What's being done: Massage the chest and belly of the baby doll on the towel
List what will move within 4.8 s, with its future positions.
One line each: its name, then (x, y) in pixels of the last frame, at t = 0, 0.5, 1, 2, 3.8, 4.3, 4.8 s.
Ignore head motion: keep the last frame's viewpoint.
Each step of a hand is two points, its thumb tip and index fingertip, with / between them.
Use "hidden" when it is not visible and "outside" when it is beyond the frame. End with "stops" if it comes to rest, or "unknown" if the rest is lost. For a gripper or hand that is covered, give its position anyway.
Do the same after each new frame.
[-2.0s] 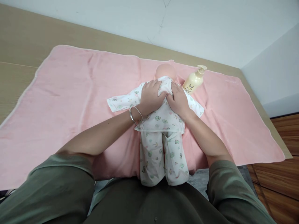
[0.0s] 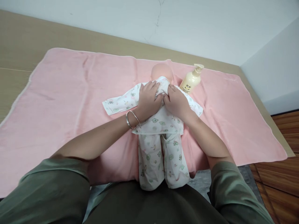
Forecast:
right hand: (165, 94)/(163, 86) (163, 94)/(157, 83) (162, 98)/(152, 89) (190, 72)/(187, 67) (143, 103)/(136, 75) (136, 114)/(133, 72) (146, 105)/(136, 87)

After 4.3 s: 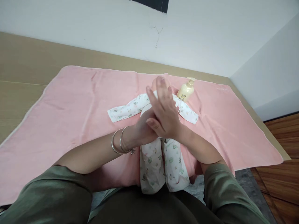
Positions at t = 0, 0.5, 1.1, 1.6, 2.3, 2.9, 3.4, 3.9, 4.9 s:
left hand: (165, 105)/(176, 104) (127, 74)/(153, 71) (157, 103)/(160, 93) (158, 102)/(157, 94) (159, 101)/(156, 95) (158, 102)/(159, 95) (158, 103)/(158, 95) (157, 101)/(158, 96) (158, 104)/(159, 95)
right hand: (140, 119)/(140, 86) (148, 111)/(140, 97) (164, 101)/(161, 92) (165, 101)/(165, 93) (162, 105)/(163, 97) (162, 105)/(160, 98) (162, 104)/(160, 96) (162, 104)/(158, 96) (162, 103)/(160, 93)

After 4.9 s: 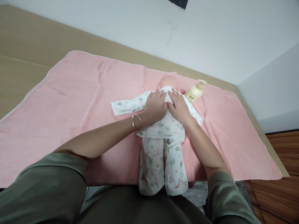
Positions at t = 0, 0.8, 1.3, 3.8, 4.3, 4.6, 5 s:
right hand: (169, 102)/(167, 92) (171, 103)/(170, 100) (172, 101)/(172, 104) unknown

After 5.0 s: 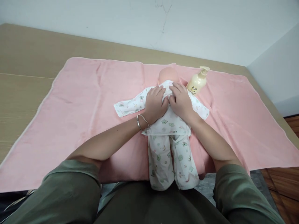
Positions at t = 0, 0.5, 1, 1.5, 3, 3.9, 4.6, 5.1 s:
left hand: (167, 97)/(166, 90) (167, 97)/(166, 88) (167, 98)/(165, 87) (167, 98)/(165, 87) (166, 97)/(165, 85) (157, 90)/(155, 79) stops

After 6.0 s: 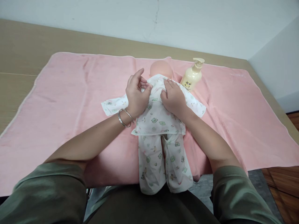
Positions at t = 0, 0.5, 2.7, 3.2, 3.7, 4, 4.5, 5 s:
left hand: (151, 86)/(145, 70) (149, 85)/(145, 70) outside/(279, 201) (285, 216)/(277, 202) unknown

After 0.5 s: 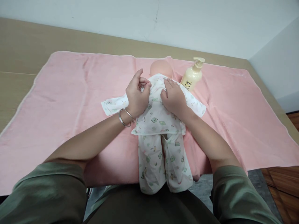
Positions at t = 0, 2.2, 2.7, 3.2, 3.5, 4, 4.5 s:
left hand: (149, 85)/(145, 69) outside/(279, 201) (284, 216)/(277, 201) unknown

